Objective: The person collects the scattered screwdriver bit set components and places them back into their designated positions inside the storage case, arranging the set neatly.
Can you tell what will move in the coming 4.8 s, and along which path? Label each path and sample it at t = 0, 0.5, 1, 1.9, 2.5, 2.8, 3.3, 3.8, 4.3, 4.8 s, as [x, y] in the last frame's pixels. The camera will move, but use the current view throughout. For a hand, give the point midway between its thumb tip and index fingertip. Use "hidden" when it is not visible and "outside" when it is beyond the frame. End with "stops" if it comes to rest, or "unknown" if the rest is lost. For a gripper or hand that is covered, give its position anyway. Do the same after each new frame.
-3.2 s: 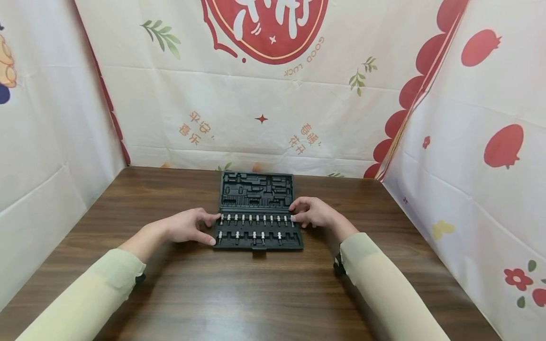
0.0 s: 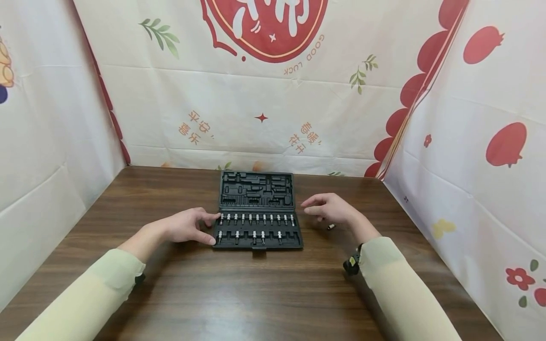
silver socket bit with black tip: [331, 226] [331, 226] [331, 226] [331, 226] [331, 223] [328, 219] [318, 217] [299, 212] [281, 211] [262, 217]
right hand: [312, 209] [336, 215] [346, 221] [339, 227] [339, 224] [334, 219] [323, 216] [305, 209] [289, 209] [270, 215]

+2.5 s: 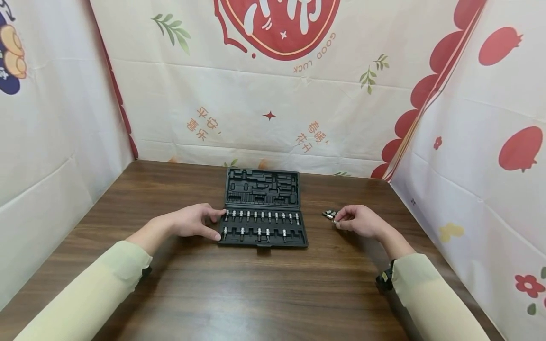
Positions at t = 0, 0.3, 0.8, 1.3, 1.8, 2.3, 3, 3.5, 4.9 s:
silver socket bit with black tip: [336, 224] [334, 219] [323, 217] [304, 211] [286, 210] [268, 214] [244, 221] [238, 227] [234, 232]
right hand: [344, 224] [340, 219] [329, 216] [311, 209] [295, 208] [276, 214] [251, 222] [245, 226] [242, 231]

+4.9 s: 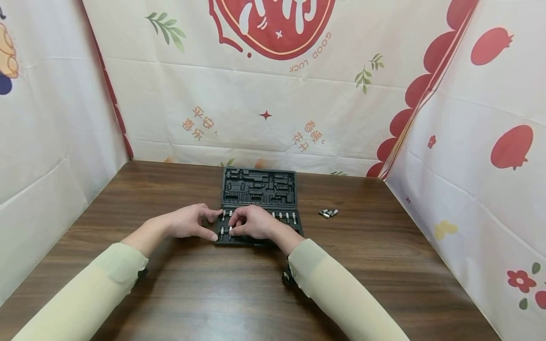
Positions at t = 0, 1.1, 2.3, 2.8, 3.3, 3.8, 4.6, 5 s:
right hand: [239, 231] [238, 228] [238, 228] [238, 228] [238, 225] [252, 221] [313, 210] [338, 207]

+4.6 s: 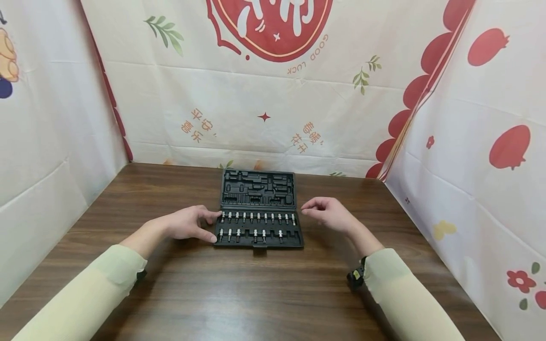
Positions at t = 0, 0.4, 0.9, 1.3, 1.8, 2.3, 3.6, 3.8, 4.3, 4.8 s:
silver socket bit with black tip: [333, 214] [333, 214] [334, 214] [333, 214] [334, 215] [334, 214] [333, 207] [332, 205] [329, 202] [333, 204]
right hand: [312, 211] [337, 208] [345, 213] [344, 214] [346, 215] [345, 215] [347, 205] [343, 203] stops

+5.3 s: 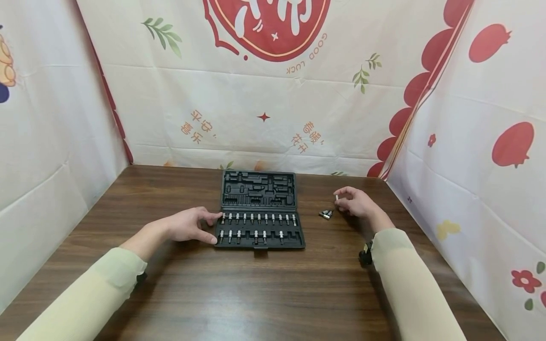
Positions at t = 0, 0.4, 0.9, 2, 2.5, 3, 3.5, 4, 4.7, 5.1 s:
silver socket bit with black tip: [337, 200] [331, 193] [313, 199] [277, 211] [263, 215] [256, 219] [254, 225] [249, 231] [247, 233] [247, 235]
right hand: [344, 198] [340, 190] [321, 198] [285, 210] [271, 214] [264, 218] [262, 224] [257, 230] stops

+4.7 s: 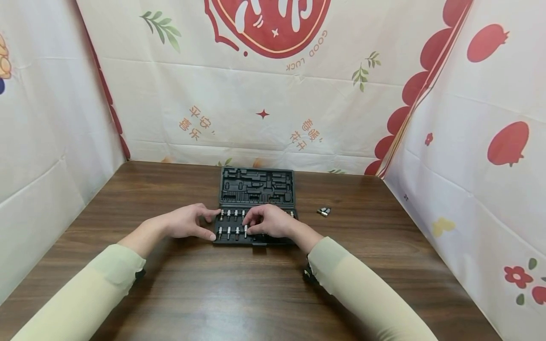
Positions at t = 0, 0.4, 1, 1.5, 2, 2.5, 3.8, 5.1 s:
right hand: [254, 230] [254, 231] [252, 228] [252, 228] [252, 228] [252, 228] [262, 221] [341, 212]

